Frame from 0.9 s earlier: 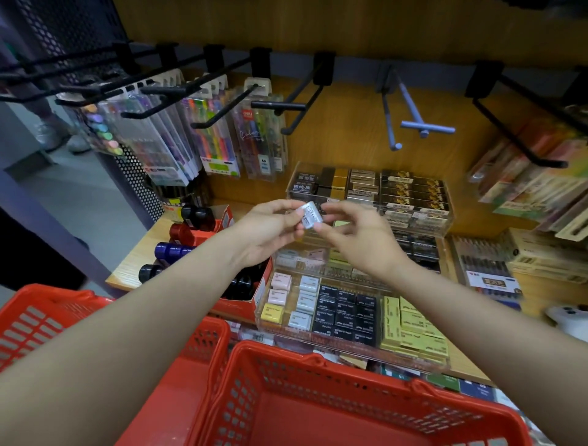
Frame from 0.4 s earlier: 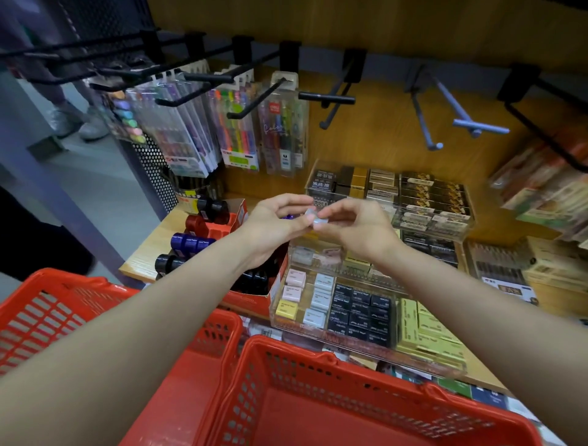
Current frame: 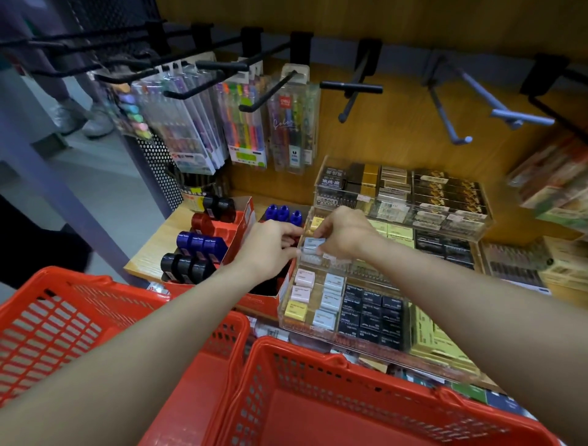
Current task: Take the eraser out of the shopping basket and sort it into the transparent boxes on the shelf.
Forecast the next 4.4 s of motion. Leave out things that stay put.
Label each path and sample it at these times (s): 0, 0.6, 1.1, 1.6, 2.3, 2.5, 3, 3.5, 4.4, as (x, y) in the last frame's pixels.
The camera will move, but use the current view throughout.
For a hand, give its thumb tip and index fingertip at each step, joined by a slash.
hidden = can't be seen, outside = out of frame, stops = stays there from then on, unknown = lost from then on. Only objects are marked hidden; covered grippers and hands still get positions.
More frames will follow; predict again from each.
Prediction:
light blue eraser: (313, 245) hidden hidden hidden hidden hidden hidden hidden (324, 251)
pink eraser: (359, 247) (382, 239) (382, 243) (382, 244) (382, 244) (381, 243) (345, 231) stops
pink eraser: hidden (342, 253) (342, 253) (342, 253) (348, 239) (353, 237) hidden hidden hidden
left hand: (301, 251)/(306, 229) (341, 265)/(329, 242) (341, 255)/(354, 244) (350, 233)/(355, 228) (350, 254)/(347, 247) (358, 251)/(353, 241) (336, 257)/(328, 252) (349, 254)/(340, 236) (437, 355)/(425, 304)
right hand: (319, 245)/(314, 235) (366, 244)/(372, 230) (375, 247)/(375, 229) (374, 249)/(374, 228) (377, 248)/(375, 227) (375, 246)/(374, 226) (339, 232)/(344, 220) (381, 227)/(375, 222) (492, 340)/(487, 316)

